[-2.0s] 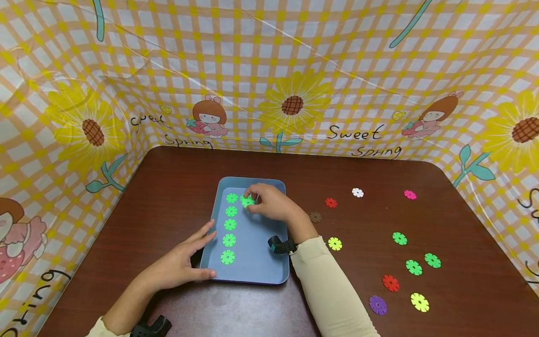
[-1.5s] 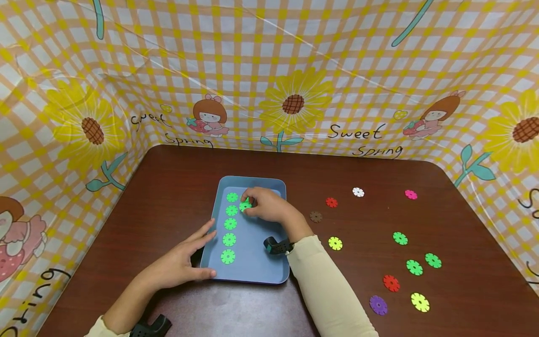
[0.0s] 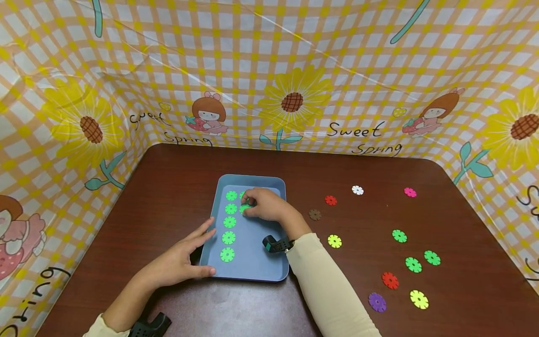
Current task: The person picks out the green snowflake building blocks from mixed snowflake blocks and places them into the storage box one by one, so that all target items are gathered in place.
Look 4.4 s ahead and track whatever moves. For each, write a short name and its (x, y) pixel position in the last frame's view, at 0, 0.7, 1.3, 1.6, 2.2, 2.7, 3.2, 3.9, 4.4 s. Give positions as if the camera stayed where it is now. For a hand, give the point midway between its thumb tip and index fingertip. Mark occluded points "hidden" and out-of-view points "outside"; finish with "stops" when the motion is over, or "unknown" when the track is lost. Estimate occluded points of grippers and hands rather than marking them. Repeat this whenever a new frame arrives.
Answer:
right hand: (258, 208) (258, 207) (259, 200) (267, 195) (301, 203) (336, 214) (377, 226) (405, 235) (408, 238)

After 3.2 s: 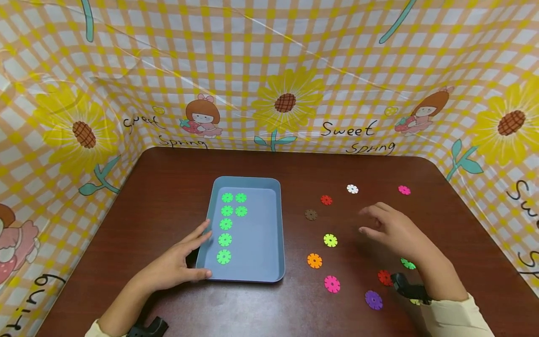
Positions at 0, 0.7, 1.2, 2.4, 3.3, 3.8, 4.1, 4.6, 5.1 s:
green snowflake block: (394, 233) (394, 233) (395, 234) (396, 234) (394, 232) (387, 229) (379, 222) (360, 214) (340, 208)
right hand: (372, 224) (400, 232) (403, 235) (404, 236) (402, 234) (395, 231) (389, 224) (371, 216) (353, 211)

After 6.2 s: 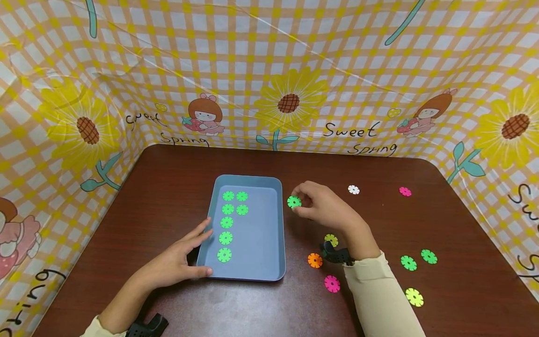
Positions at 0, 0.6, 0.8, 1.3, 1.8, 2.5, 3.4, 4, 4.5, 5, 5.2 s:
green snowflake block: (294, 202) (269, 205) (262, 205) (248, 209) (241, 213) (243, 221) stops
right hand: (307, 205) (283, 207) (277, 207) (263, 209) (255, 213) (257, 222) (257, 223) (256, 223) (257, 219) (272, 214) (284, 214)

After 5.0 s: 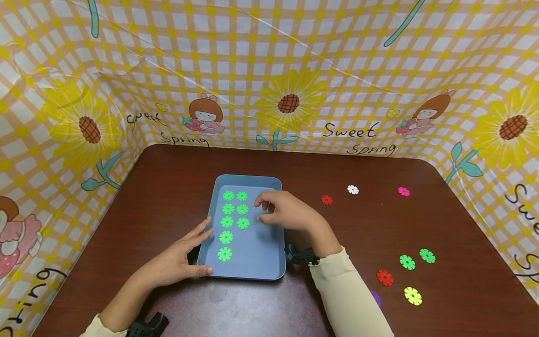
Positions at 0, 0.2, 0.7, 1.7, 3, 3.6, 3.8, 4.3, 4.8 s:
right hand: (272, 213) (284, 214) (322, 221) (398, 240) (415, 263) (415, 261) (414, 261) (414, 261) (408, 255)

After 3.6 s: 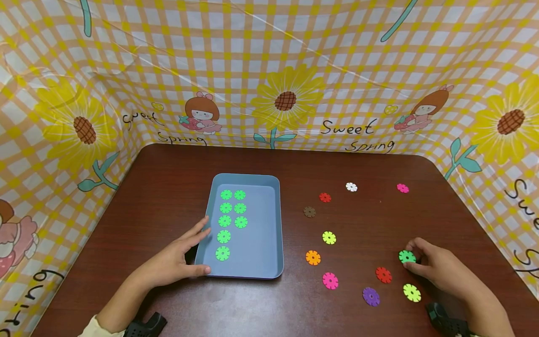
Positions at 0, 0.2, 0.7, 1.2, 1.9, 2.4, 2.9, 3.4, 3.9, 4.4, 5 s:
green snowflake block: (407, 256) (406, 256) (405, 256) (400, 250) (361, 233) (327, 221) (301, 212) (275, 213) (254, 220) (242, 222) (239, 228)
right hand: (414, 258) (413, 258) (413, 257) (407, 251) (370, 236) (338, 224) (314, 215) (289, 215) (268, 221) (257, 223) (251, 229)

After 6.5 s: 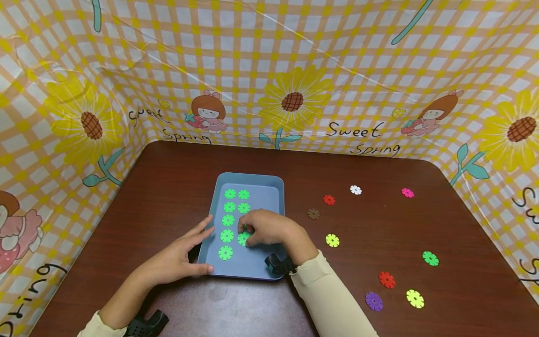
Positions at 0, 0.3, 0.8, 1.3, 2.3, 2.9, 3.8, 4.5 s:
right hand: (259, 239) (260, 237) (261, 233) (277, 219) (399, 228) (439, 250) (437, 256) (434, 253)

